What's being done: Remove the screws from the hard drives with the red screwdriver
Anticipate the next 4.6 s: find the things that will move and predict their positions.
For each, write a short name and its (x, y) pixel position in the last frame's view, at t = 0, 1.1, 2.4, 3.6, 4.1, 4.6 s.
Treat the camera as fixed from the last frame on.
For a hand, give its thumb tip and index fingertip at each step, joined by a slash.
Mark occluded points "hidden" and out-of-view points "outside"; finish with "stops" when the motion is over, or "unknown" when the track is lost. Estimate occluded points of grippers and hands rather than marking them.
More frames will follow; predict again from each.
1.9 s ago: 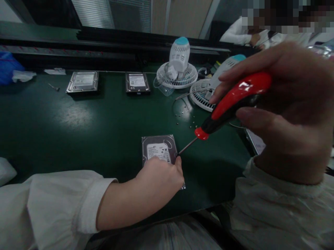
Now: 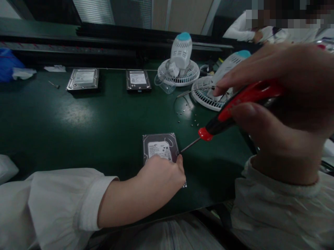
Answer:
red and black screwdriver: (225, 117) (225, 117) hidden (223, 117) (237, 114) (248, 133)
left hand: (171, 169)/(180, 156) (171, 169)/(180, 155) (170, 169)/(180, 156) (170, 168)/(180, 156) (170, 169)/(168, 173) (180, 152)/(179, 155)
right hand: (228, 111)/(219, 87) (229, 111)/(218, 76) unknown

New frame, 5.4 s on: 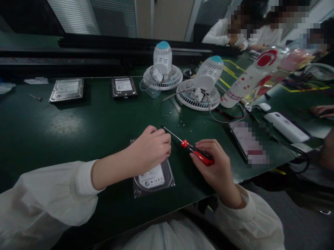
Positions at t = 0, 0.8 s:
left hand: (168, 153)/(166, 154) (167, 124)/(166, 128)

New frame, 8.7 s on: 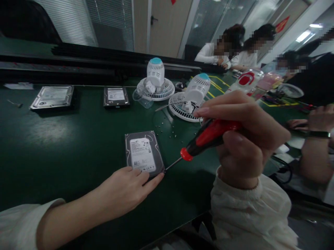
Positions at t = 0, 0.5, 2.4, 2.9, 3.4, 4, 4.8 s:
red and black screwdriver: (197, 144) (199, 145) (195, 144) (197, 144) (197, 143) (200, 142) (206, 140)
right hand: (219, 135)/(201, 111) (210, 132)/(203, 108) (201, 137)/(213, 100) (213, 140)/(201, 111) (200, 133)/(201, 106) (218, 132)/(207, 110) (217, 126)/(216, 105)

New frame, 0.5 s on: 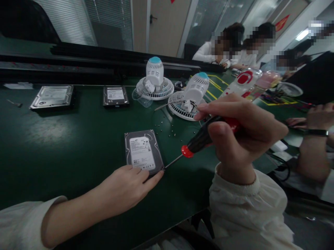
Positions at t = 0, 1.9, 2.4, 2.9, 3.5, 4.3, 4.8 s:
red and black screwdriver: (197, 142) (193, 141) (196, 142) (196, 141) (199, 140) (205, 138) (197, 150)
right hand: (207, 129)/(200, 106) (199, 134)/(210, 98) (210, 137)/(199, 109) (198, 131)/(199, 104) (215, 130)/(204, 108) (215, 124)/(214, 103) (198, 158)/(210, 157)

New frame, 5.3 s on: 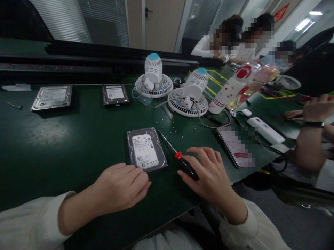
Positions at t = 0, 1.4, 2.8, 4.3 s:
red and black screwdriver: (182, 160) (168, 144) (168, 144) (190, 133)
left hand: (149, 179)/(140, 185) (138, 173)/(129, 177) (139, 173)/(130, 176) (139, 171)/(128, 172)
right hand: (180, 168)/(183, 158) (167, 164)/(170, 166) (168, 164)/(169, 167) (199, 137)/(203, 122)

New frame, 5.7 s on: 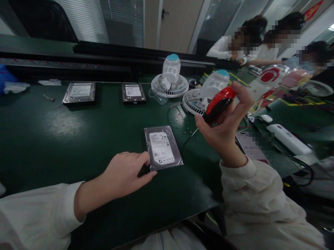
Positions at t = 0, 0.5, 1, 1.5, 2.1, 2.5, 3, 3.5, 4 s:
red and black screwdriver: hidden (229, 117) (199, 121) (165, 126) (164, 131) (164, 135) (165, 142) (167, 143) (163, 151)

